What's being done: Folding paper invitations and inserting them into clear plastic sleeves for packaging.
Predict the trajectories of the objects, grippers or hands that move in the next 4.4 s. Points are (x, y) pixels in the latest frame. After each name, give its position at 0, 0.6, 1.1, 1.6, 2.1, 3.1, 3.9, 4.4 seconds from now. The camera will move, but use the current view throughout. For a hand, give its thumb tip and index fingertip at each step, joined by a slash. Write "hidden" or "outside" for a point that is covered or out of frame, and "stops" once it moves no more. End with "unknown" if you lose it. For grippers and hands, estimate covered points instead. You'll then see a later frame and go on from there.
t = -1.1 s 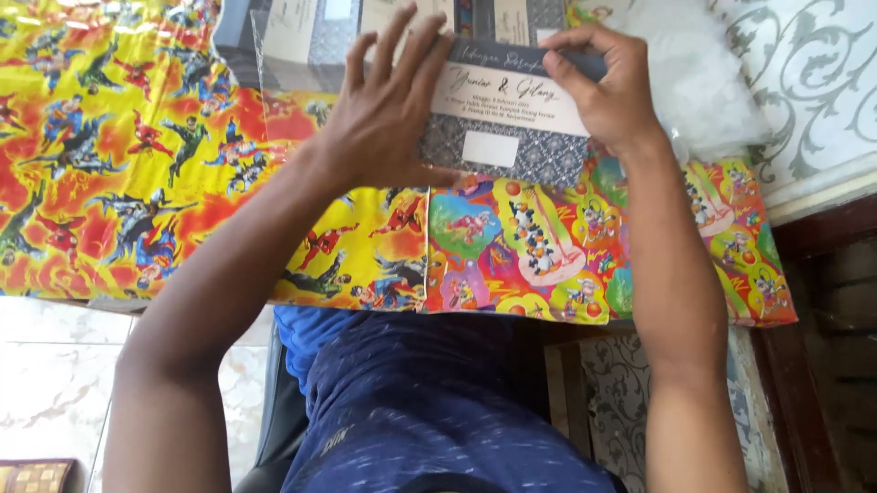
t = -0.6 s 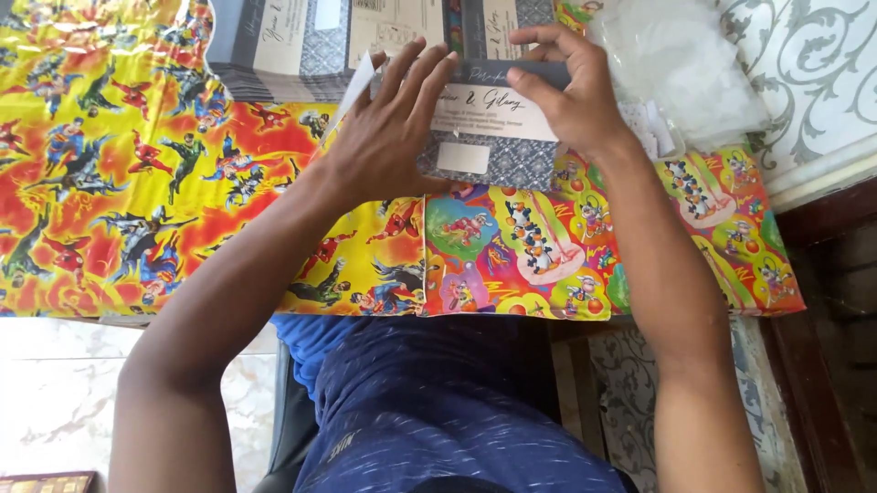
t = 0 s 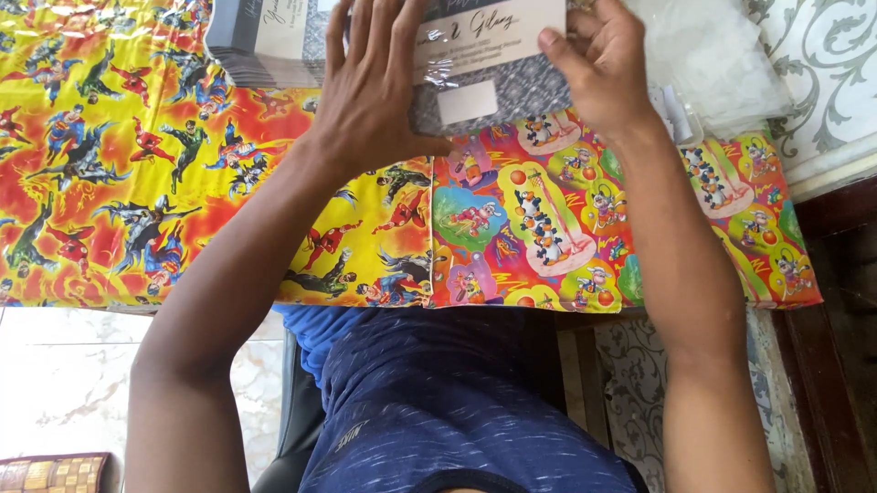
folded blue and cream invitation: (463, 62) (453, 51) (425, 73) (418, 82) (415, 81) (418, 75) (414, 95) (393, 124)
clear plastic sleeve: (404, 71) (399, 66) (401, 77) (402, 83) (401, 84) (407, 78) (403, 97) (388, 124)
left hand: (463, 144)/outside (459, 131)/outside (471, 138)/(440, 5) (477, 148)/(456, 19) (479, 145)/(456, 17) (481, 146)/(459, 15) (475, 97)/outside (440, 71)/(419, 50)
right hand: (540, 33)/outside (549, 21)/(551, 11) (515, 51)/(507, 22) (500, 68)/(497, 38) (500, 67)/(492, 37) (502, 72)/(494, 29) (500, 78)/(487, 46) (478, 99)/(466, 71)

